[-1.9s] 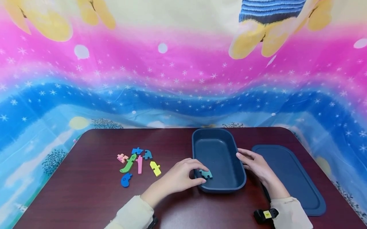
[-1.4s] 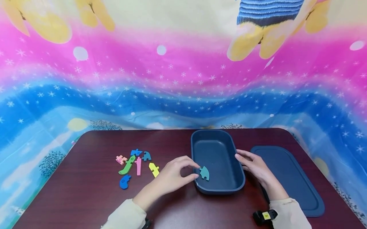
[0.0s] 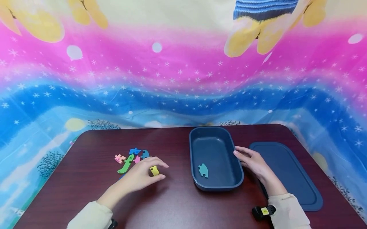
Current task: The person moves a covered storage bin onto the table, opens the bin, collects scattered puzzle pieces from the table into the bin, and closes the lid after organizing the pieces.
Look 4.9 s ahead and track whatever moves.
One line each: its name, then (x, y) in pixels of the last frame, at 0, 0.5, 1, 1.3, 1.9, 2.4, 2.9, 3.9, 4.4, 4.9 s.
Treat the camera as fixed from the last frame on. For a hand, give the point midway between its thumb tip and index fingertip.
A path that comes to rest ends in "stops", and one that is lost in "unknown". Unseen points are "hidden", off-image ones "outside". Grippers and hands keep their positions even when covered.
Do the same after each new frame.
left hand: (168, 173) (161, 172) (159, 171) (158, 171) (159, 172) (159, 173) (160, 174) (160, 170) (161, 167) (167, 168)

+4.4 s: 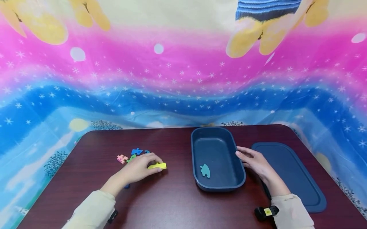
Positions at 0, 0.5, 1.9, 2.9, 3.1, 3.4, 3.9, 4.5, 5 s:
long yellow puzzle piece: (158, 166) (163, 168) (179, 167) (192, 167) (196, 168) (202, 169) (210, 172) (216, 176) (217, 177)
left hand: (164, 168) (169, 169) (186, 169) (199, 170) (203, 171) (208, 172) (217, 175) (223, 178) (224, 179)

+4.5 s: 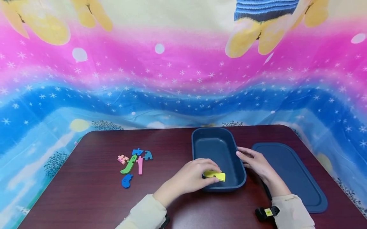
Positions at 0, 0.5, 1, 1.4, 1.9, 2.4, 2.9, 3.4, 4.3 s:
long yellow puzzle piece: (215, 175) (216, 177) (216, 177) (216, 180) (219, 184) (216, 179) stops
left hand: (223, 177) (224, 179) (224, 179) (223, 181) (223, 181) (222, 180) (214, 179) (204, 176) (184, 174)

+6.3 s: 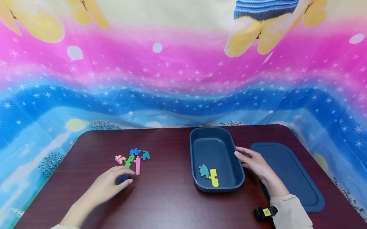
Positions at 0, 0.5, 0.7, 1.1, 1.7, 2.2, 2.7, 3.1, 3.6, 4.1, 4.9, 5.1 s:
rounded blue puzzle piece: (123, 179) (123, 179) (123, 179) (124, 181) (124, 181) (123, 181) (124, 179) (127, 178) (132, 177) (137, 175) (146, 171) (151, 170)
left hand: (135, 178) (131, 179) (130, 179) (130, 181) (131, 183) (130, 182) (131, 179) (134, 178) (139, 178) (144, 176) (153, 172) (158, 171)

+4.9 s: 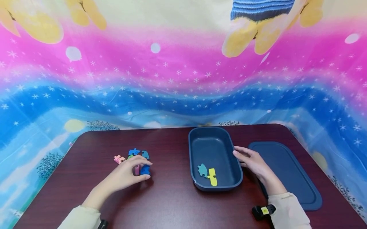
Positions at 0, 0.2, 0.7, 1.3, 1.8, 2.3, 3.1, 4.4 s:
rounded blue puzzle piece: (145, 170) (149, 170) (159, 167) (170, 167) (176, 167) (183, 163) (195, 157) (195, 153)
left hand: (152, 171) (156, 171) (167, 169) (178, 169) (183, 170) (190, 165) (202, 160) (202, 155)

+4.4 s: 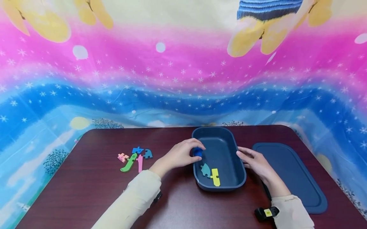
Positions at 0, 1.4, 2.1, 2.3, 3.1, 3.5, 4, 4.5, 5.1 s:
rounded blue puzzle piece: (198, 153) (202, 161) stops
left hand: (205, 155) (199, 151) (190, 150) (186, 151) (166, 154) (156, 160) (150, 162) (145, 163) (144, 163)

